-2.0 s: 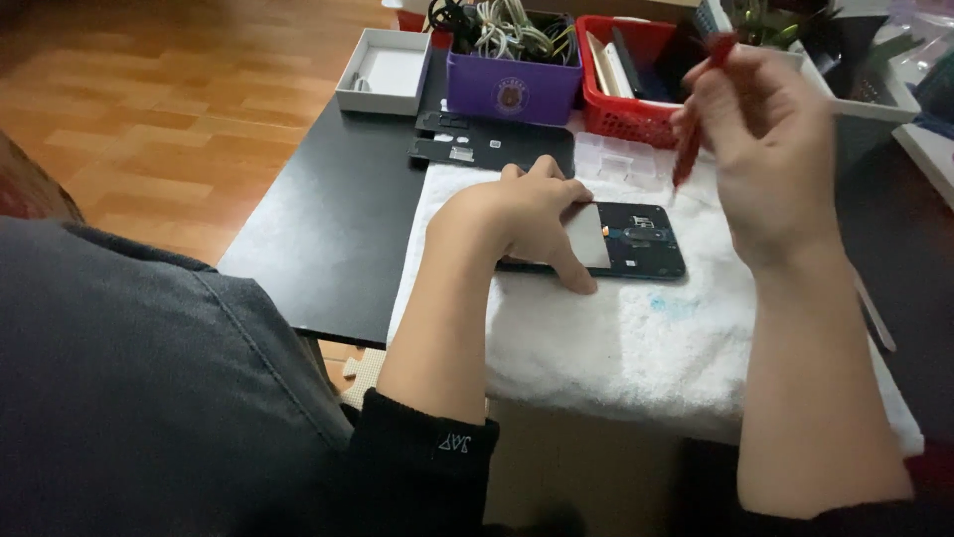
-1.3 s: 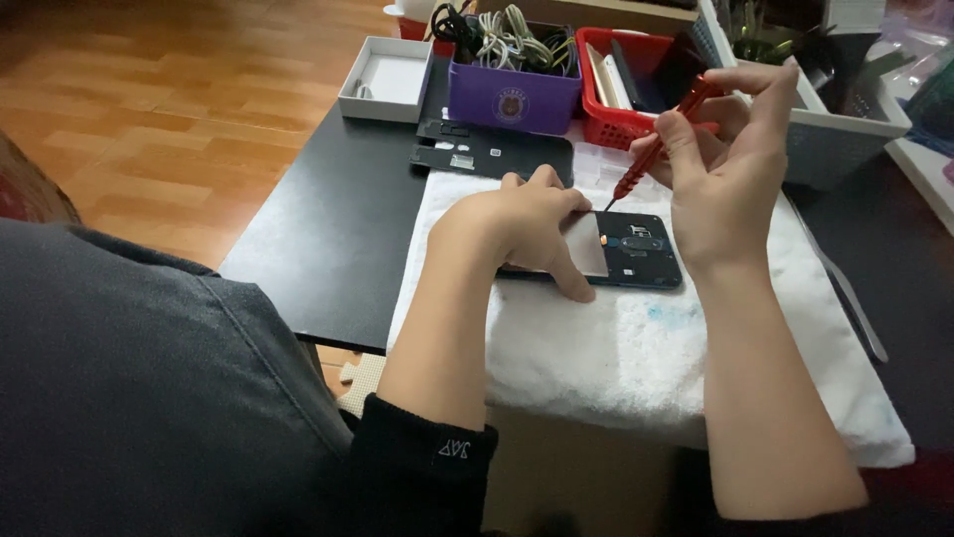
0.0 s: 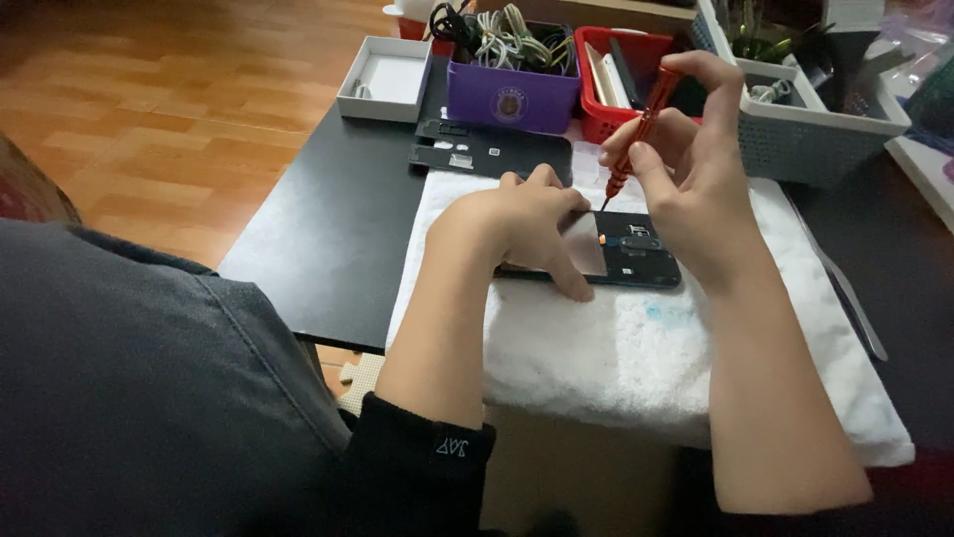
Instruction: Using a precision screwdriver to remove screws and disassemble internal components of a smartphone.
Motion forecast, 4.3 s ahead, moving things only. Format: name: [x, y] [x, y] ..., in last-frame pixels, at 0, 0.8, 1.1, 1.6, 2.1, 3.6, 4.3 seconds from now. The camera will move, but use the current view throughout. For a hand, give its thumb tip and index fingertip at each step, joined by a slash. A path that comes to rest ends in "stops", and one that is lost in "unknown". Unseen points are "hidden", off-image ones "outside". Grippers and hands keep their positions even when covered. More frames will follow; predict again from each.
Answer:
right hand: [635, 151]/[661, 69] [628, 151]/[655, 64] [609, 139]/[682, 78] [623, 128]/[674, 74] [643, 131]/[676, 75] [636, 135]/[681, 55] [633, 137]/[682, 68]

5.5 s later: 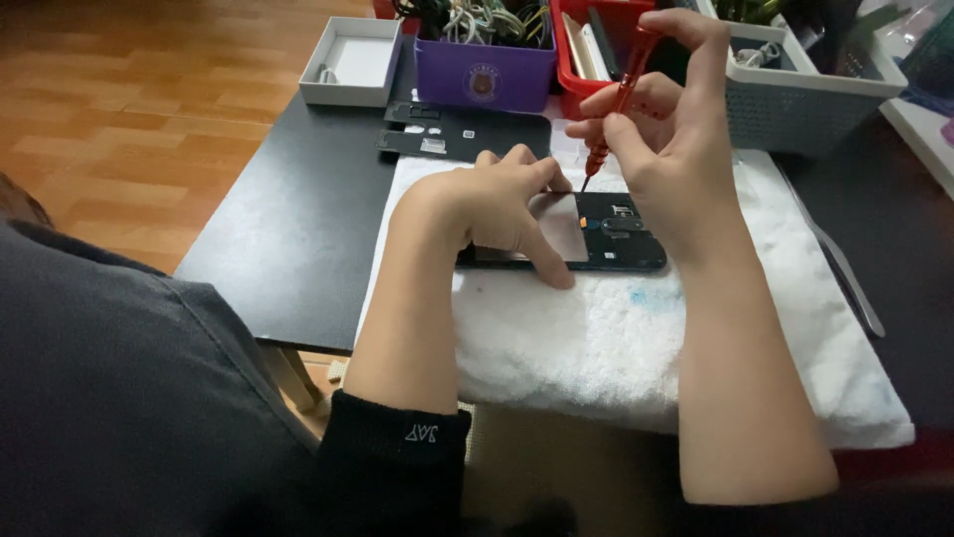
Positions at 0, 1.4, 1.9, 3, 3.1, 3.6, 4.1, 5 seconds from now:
right hand: [610, 118]/[639, 31] [607, 120]/[636, 25] [590, 129]/[634, 27] [588, 120]/[638, 22] [594, 117]/[634, 23] [589, 123]/[632, 20] [586, 124]/[640, 26] [599, 122]/[637, 20]

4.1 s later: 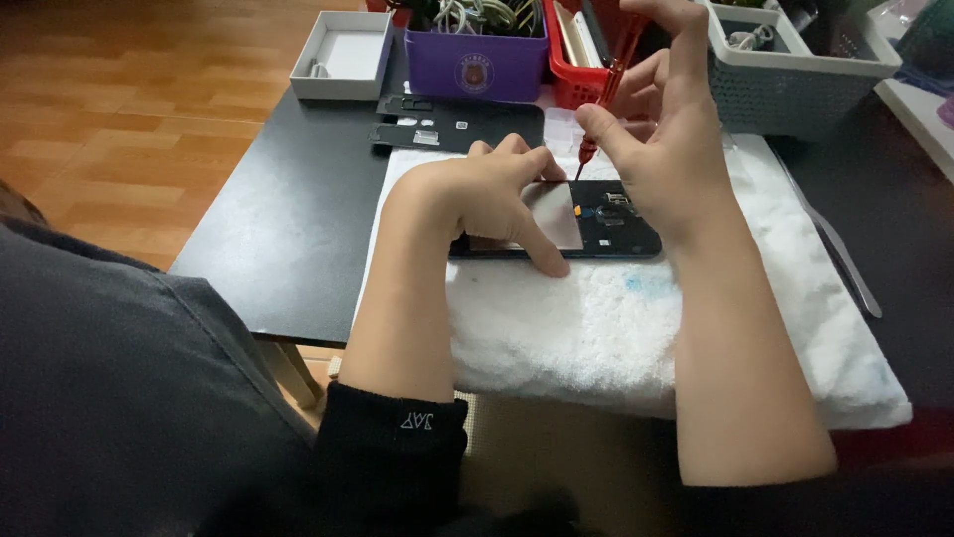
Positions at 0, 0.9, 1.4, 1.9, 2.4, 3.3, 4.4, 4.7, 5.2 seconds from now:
right hand: [579, 110]/[630, 8] [591, 108]/[626, 2] [578, 108]/[627, 2] [594, 106]/[624, 3] [603, 115]/[632, 4] [575, 106]/[630, 9] [598, 100]/[627, 10] [591, 100]/[627, 6] [585, 105]/[622, 4]

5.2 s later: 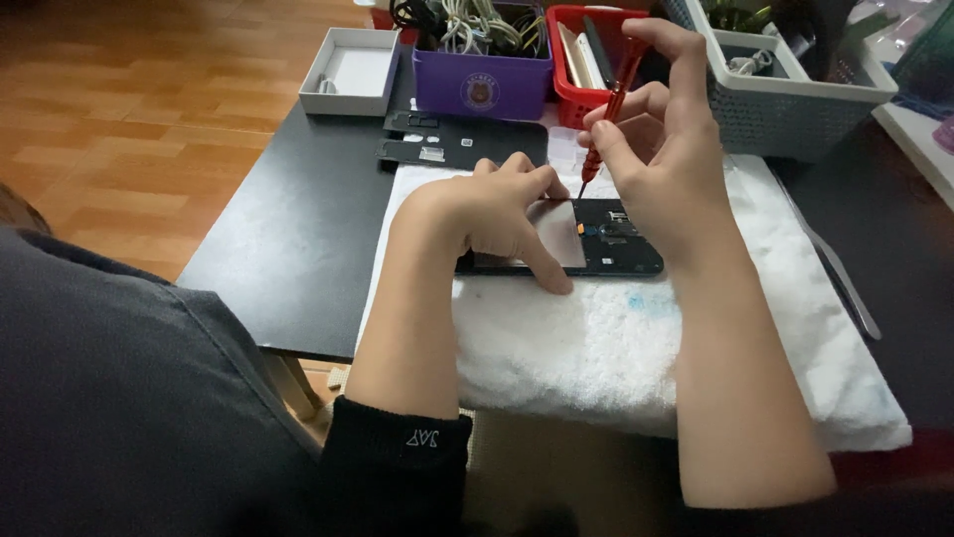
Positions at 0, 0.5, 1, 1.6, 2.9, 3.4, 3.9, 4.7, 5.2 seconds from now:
red precision screwdriver: [611, 115] [619, 114] [616, 114] [611, 115] [693, 127] [703, 122] [711, 119] [685, 121] [659, 134]
left hand: [562, 293]/[560, 206] [561, 293]/[560, 201] [560, 294]/[562, 205] [560, 294]/[562, 206] [562, 292]/[561, 205] [557, 293]/[537, 227] [560, 287]/[558, 192] [552, 265]/[540, 226] [550, 263]/[531, 229]
right hand: [590, 127]/[628, 32] [615, 127]/[636, 33] [615, 125]/[629, 34] [599, 129]/[624, 43] [667, 123]/[721, 54] [687, 106]/[747, 41] [694, 100]/[755, 45] [656, 120]/[719, 51] [634, 133]/[689, 65]

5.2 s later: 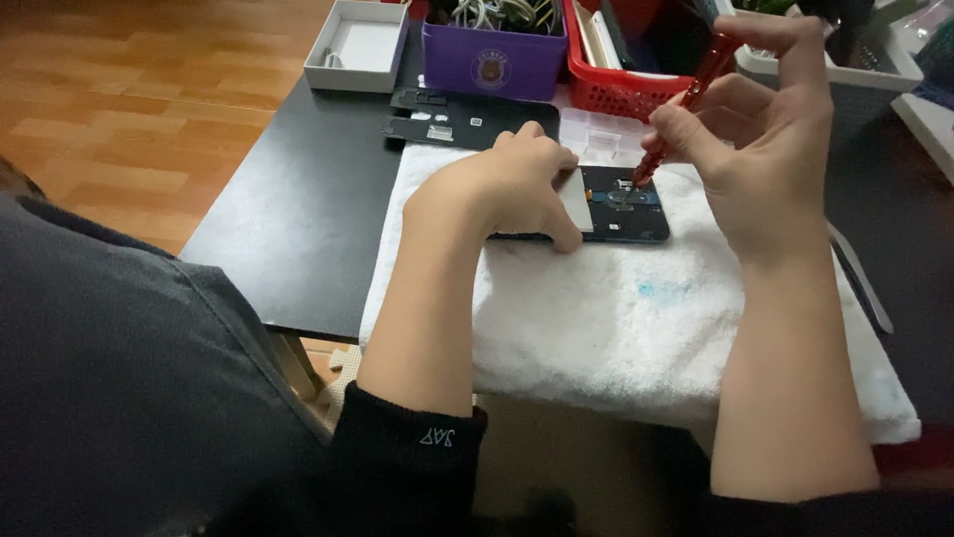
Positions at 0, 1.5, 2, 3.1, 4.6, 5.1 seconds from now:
left hand: [560, 247]/[542, 212] [567, 247]/[575, 167] [615, 238]/[580, 173] [624, 249]/[577, 171] stops
right hand: [653, 114]/[716, 41] [639, 125]/[694, 25] [659, 123]/[680, 25] [636, 128]/[700, 25] [640, 129]/[702, 29] [635, 130]/[700, 35]

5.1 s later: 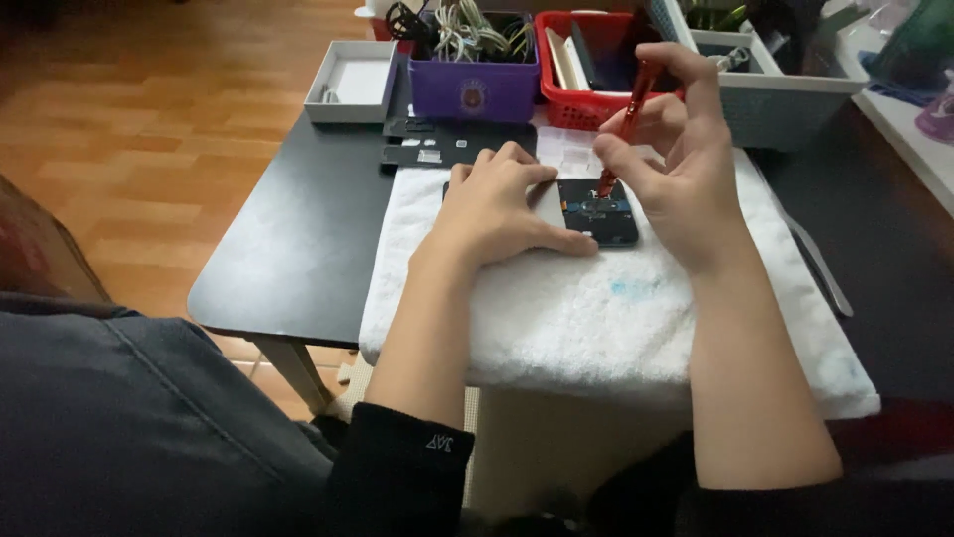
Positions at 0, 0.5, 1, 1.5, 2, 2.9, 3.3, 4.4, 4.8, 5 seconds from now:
left hand: [599, 252]/[560, 184] [598, 251]/[564, 192] [598, 251]/[563, 207] [593, 249]/[574, 157] [590, 249]/[560, 203] [594, 255]/[565, 195] stops
right hand: [595, 140]/[641, 56] [615, 147]/[638, 48] [600, 143]/[637, 52] [604, 130]/[650, 52] [620, 134]/[648, 50] [608, 139]/[646, 53] [614, 138]/[635, 46] [597, 154]/[639, 49] [611, 154]/[637, 45] [612, 144]/[636, 49]

